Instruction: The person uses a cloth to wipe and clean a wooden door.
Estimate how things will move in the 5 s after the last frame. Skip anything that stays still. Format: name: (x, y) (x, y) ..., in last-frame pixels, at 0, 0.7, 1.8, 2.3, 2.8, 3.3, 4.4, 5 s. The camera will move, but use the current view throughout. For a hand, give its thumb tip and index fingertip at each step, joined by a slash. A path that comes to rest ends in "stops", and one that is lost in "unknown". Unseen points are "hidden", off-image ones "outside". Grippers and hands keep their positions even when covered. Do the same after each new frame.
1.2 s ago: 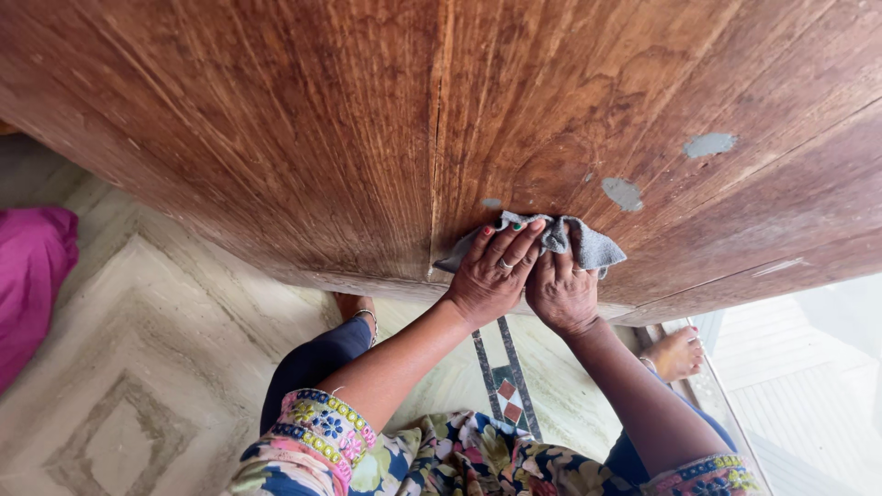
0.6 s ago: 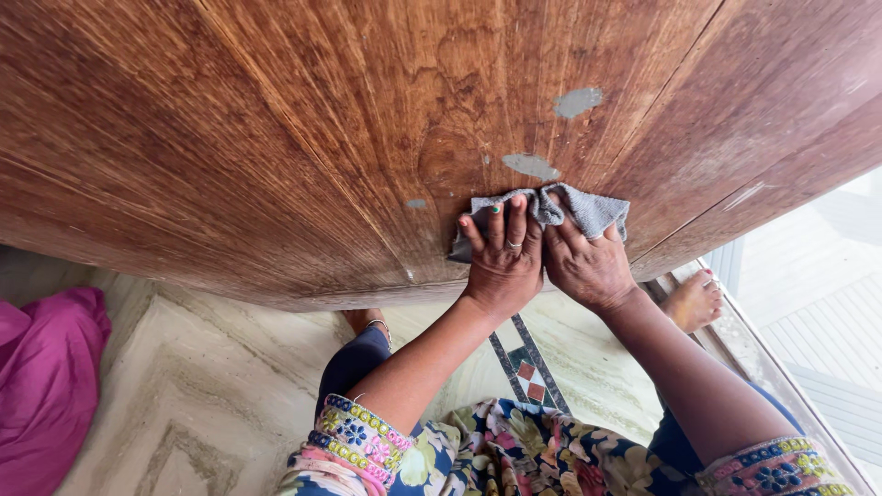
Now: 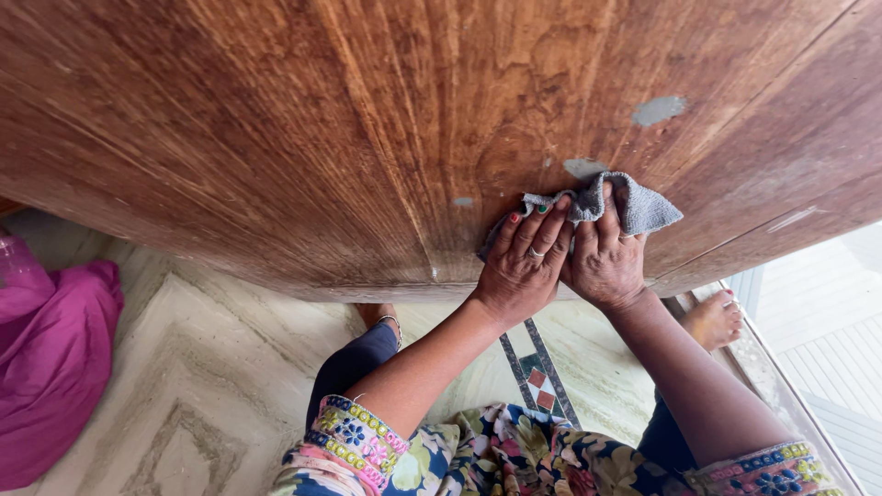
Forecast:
grey cleaning cloth: (582, 209) (522, 235) (520, 234) (574, 200) (553, 196) (572, 211) (510, 223) (569, 241)
left hand: (557, 252)/(567, 213) (497, 208)/(483, 203) (498, 203)/(484, 210) (603, 308)/(586, 245) (551, 251)/(527, 194) (580, 259)/(559, 209) (516, 261)/(496, 217) (571, 281)/(560, 236)
right hand: (558, 235)/(576, 194) (501, 271)/(490, 250) (502, 266)/(487, 245) (563, 225)/(576, 182) (536, 230)/(543, 191) (571, 246)/(567, 209) (509, 255)/(502, 218) (573, 276)/(570, 246)

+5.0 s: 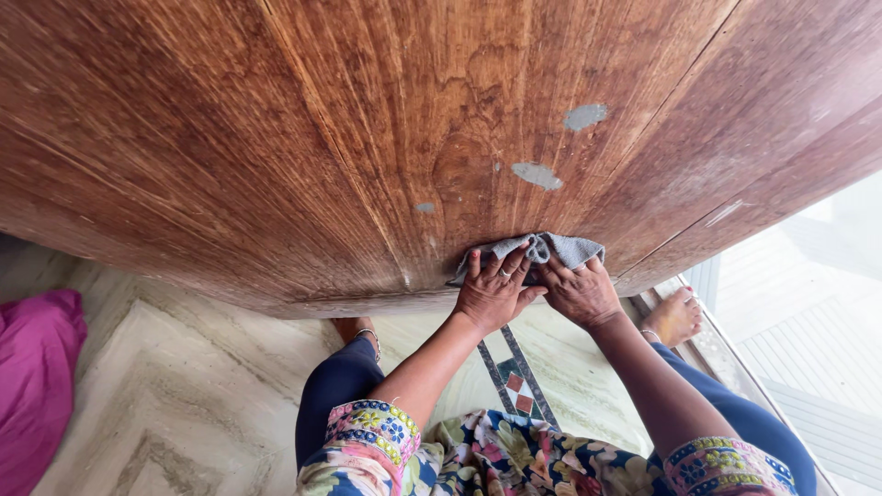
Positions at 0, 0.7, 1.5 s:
grey cleaning cloth: (537, 252) (683, 163) outside
left hand: (542, 291)/(529, 248) (659, 229)/(674, 167) outside
right hand: (544, 286)/(539, 257) (649, 214)/(711, 167) (550, 7)/outside

